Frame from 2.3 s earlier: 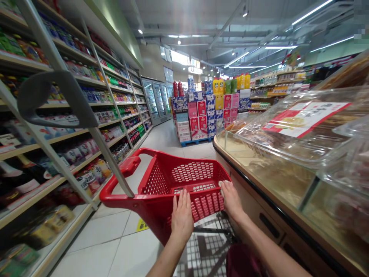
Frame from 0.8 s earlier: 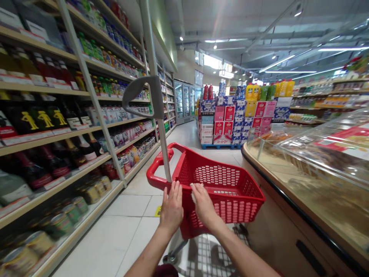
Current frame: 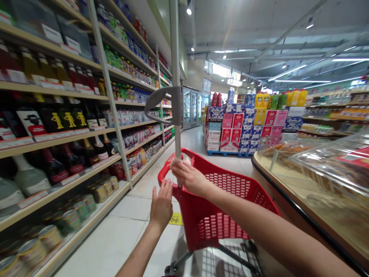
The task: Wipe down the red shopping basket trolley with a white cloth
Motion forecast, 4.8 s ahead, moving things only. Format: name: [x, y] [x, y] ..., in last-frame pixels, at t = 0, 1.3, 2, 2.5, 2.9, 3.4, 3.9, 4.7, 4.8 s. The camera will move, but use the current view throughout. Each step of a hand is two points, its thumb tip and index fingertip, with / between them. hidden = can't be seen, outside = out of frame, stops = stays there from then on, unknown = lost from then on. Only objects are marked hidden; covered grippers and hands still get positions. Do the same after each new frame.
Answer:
white cloth: [181, 162] [189, 210] [210, 208] [230, 215] [245, 212] [261, 219] [272, 231] [260, 207] [268, 207]
left hand: [166, 202]/[173, 183] [166, 204]/[174, 183] [189, 211]/[195, 191] [214, 223]/[219, 207] [226, 226]/[232, 211] [234, 228]/[241, 213] [233, 227]/[240, 211] [218, 215]/[223, 199] [218, 216]/[223, 199]
right hand: [178, 177]/[170, 171] [187, 225]/[180, 218] [209, 220]/[201, 210] [232, 227]/[225, 215] [250, 229]/[242, 216] [267, 233]/[256, 218] [278, 242]/[267, 224] [261, 216]/[251, 202] [266, 214]/[256, 200]

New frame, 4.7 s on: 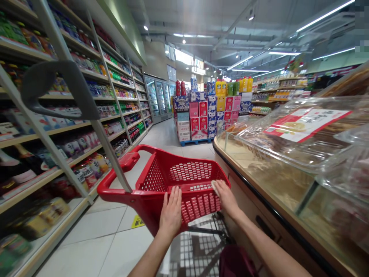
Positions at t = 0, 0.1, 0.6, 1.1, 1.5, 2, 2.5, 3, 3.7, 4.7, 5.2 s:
white cloth: [215, 185] [221, 184] [210, 186] [209, 185] [214, 187] [200, 188] [201, 187] [192, 188] [184, 188] [149, 191] [136, 196]
left hand: [177, 207]/[181, 189] [177, 208]/[181, 190] [176, 209]/[179, 191] [177, 209]/[180, 192] [179, 210]/[181, 193] [181, 210]/[180, 193] [172, 212]/[176, 193] [169, 211]/[171, 192] [165, 211]/[166, 191] [118, 215]/[122, 191] [114, 218]/[121, 193]
right hand: [216, 193]/[208, 184] [220, 190]/[212, 180] [218, 192]/[210, 183] [214, 194]/[206, 184] [213, 194]/[206, 185] [208, 195]/[200, 186] [206, 195]/[198, 186] [199, 194]/[191, 185] [192, 195]/[186, 186] [157, 202]/[145, 190] [136, 214]/[125, 207]

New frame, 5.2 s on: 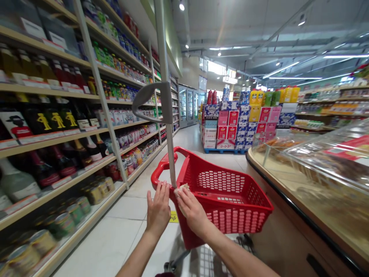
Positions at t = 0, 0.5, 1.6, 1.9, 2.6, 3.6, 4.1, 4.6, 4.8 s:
red shopping basket trolley: [211, 196] [210, 196] [209, 198] [209, 200] [209, 198] [208, 191] stops
white cloth: [182, 190] [177, 204] [174, 148] [165, 131] [170, 134] [215, 193] [263, 201] [249, 199] [252, 198]
left hand: [163, 204]/[169, 184] [160, 206]/[169, 185] [161, 206]/[169, 185] [162, 207]/[170, 185] [163, 206]/[170, 185] [193, 204]/[195, 187] [207, 211]/[209, 193] [212, 213]/[212, 195] [213, 213]/[214, 196]
right hand: [181, 205]/[173, 197] [179, 219]/[172, 211] [173, 161]/[161, 155] [174, 153]/[163, 144] [175, 158]/[164, 149] [224, 202]/[216, 193] [261, 208]/[252, 196] [259, 212]/[248, 198] [258, 211]/[246, 196]

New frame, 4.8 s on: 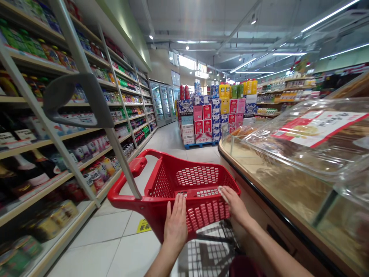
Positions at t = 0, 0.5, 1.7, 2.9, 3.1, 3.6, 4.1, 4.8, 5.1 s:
red shopping basket trolley: [179, 192] [178, 192] [177, 193] [175, 189] [173, 190] [170, 188] [174, 192] [176, 189] [179, 191]
white cloth: [221, 190] [222, 190] [187, 195] [164, 189] [174, 188] [200, 189] [199, 183] [193, 180] [199, 180]
left hand: [183, 217]/[184, 198] [187, 219]/[188, 201] [174, 217]/[175, 198] [141, 211]/[147, 195] [143, 204]/[145, 196] [181, 205]/[184, 189] [173, 183]/[169, 176] [174, 189]/[176, 180] [180, 188]/[180, 178]
right hand: [227, 202]/[217, 189] [228, 200]/[218, 188] [199, 205]/[189, 193] [170, 200]/[161, 188] [180, 198]/[168, 188] [204, 195]/[195, 188] [200, 186]/[192, 186] [197, 182]/[187, 175] [200, 190]/[196, 176]

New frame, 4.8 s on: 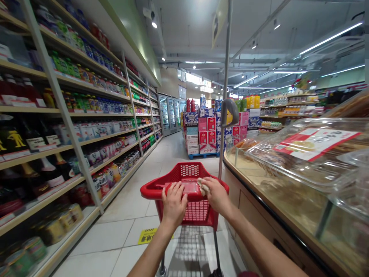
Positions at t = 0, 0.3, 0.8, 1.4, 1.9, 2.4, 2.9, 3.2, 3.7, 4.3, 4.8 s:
white cloth: [202, 186] [207, 187] [205, 185] [222, 179] [207, 186] [193, 184] [189, 182] [189, 183] [169, 185] [196, 188] [206, 190]
left hand: [185, 194]/[186, 186] [190, 193]/[190, 184] [190, 191]/[190, 183] [190, 192]/[190, 183] [208, 192]/[207, 181] [190, 197]/[194, 185] [186, 184]/[189, 175] [182, 184]/[186, 178] [173, 187]/[177, 183] [190, 192]/[194, 182] [200, 195]/[205, 186]
right hand: [205, 188]/[197, 181] [208, 196]/[204, 183] [213, 194]/[204, 185] [223, 185]/[216, 175] [212, 185]/[210, 174] [208, 187]/[207, 176] [207, 193]/[204, 183] [212, 196]/[208, 186] [210, 188]/[207, 178] stops

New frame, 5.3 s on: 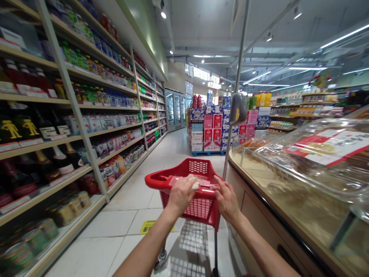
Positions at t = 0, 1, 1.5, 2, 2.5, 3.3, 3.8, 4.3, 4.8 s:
white cloth: [194, 184] [183, 182] [179, 187] [159, 181] [164, 184] [177, 189] [183, 178] [213, 185] [214, 190]
left hand: [195, 187]/[198, 181] [186, 186]/[188, 179] [171, 189]/[173, 181] [166, 186]/[168, 178] [162, 188]/[165, 180] [173, 193]/[176, 183] [191, 183]/[192, 176] [212, 189]/[215, 182] [209, 193]/[214, 187]
right hand: [217, 191]/[214, 176] [214, 186]/[211, 175] [211, 189]/[208, 178] [215, 189]/[211, 178] [217, 189]/[213, 178] [218, 190]/[213, 179] [226, 187]/[223, 175] [236, 185]/[237, 170] [227, 185]/[228, 170]

